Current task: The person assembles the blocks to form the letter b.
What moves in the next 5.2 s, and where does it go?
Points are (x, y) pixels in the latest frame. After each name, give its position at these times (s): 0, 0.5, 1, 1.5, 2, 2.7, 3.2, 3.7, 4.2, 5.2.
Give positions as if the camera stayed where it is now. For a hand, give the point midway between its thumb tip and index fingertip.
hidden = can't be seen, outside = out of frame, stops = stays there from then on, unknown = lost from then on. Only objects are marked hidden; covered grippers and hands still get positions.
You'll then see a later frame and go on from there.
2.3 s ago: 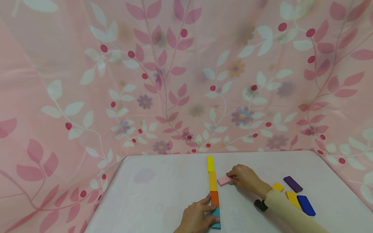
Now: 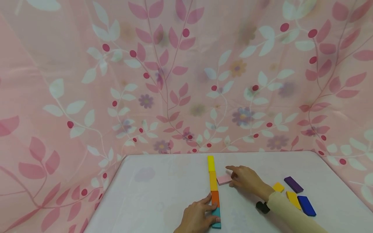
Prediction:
yellow block: (279, 188) (279, 188) (279, 188) (278, 189) (276, 189) (269, 185) (253, 183) (245, 180) (241, 179) (239, 179)
right hand: (227, 178) (248, 175) (277, 183) (278, 187) (276, 192) (268, 190) (253, 188) (245, 185) (242, 183) (241, 182)

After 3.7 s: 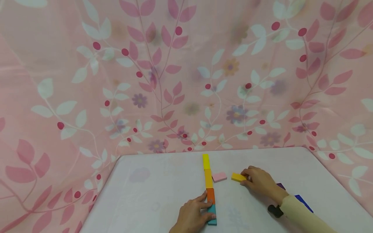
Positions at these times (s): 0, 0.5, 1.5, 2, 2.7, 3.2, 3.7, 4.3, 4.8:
purple block: (281, 186) (281, 186) (281, 186) (281, 186) (281, 186) (281, 186) (279, 188) (274, 189) (270, 192)
right hand: (240, 182) (237, 180) (235, 179) (235, 180) (250, 177) (279, 186) (281, 192) (274, 192) (270, 193)

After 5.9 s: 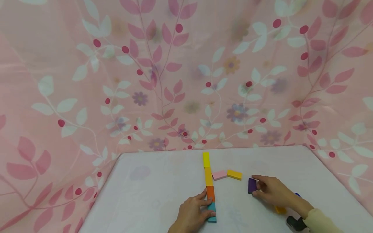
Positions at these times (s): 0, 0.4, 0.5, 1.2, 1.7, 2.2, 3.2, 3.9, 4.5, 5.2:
yellow block: (280, 210) (280, 210) (280, 210) (280, 210) (280, 210) (280, 210) (280, 204) (271, 206) (265, 207) (244, 205)
right hand: (250, 188) (249, 187) (248, 186) (247, 186) (247, 187) (247, 187) (274, 206) (264, 208) (262, 210) (241, 209)

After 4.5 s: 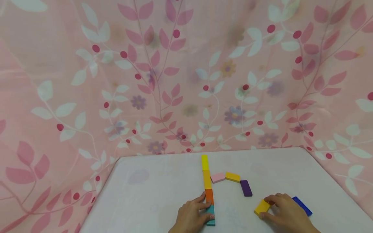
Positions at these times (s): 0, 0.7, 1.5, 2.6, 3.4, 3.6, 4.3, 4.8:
yellow block: (262, 208) (242, 207) (225, 210) (224, 212) stops
right hand: (261, 212) (239, 211) (224, 214) (222, 214) (276, 193) (287, 195) (292, 203) (298, 208)

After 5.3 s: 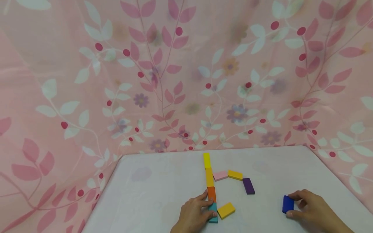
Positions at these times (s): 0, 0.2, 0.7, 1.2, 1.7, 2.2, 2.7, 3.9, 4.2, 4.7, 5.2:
dark blue block: (288, 205) (283, 206) (276, 207) (260, 207) (248, 204) (241, 202) stops
right hand: (287, 207) (282, 210) (277, 210) (260, 209) (248, 208) (241, 207) (238, 204) (230, 203) (248, 184) (248, 187) (245, 189)

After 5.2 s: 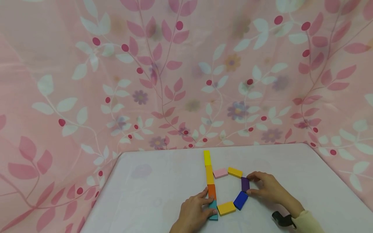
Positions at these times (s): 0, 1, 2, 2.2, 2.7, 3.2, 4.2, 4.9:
right hand: (246, 187) (239, 198) (239, 188) (239, 180) (223, 173) (222, 174) (233, 172) (229, 210)

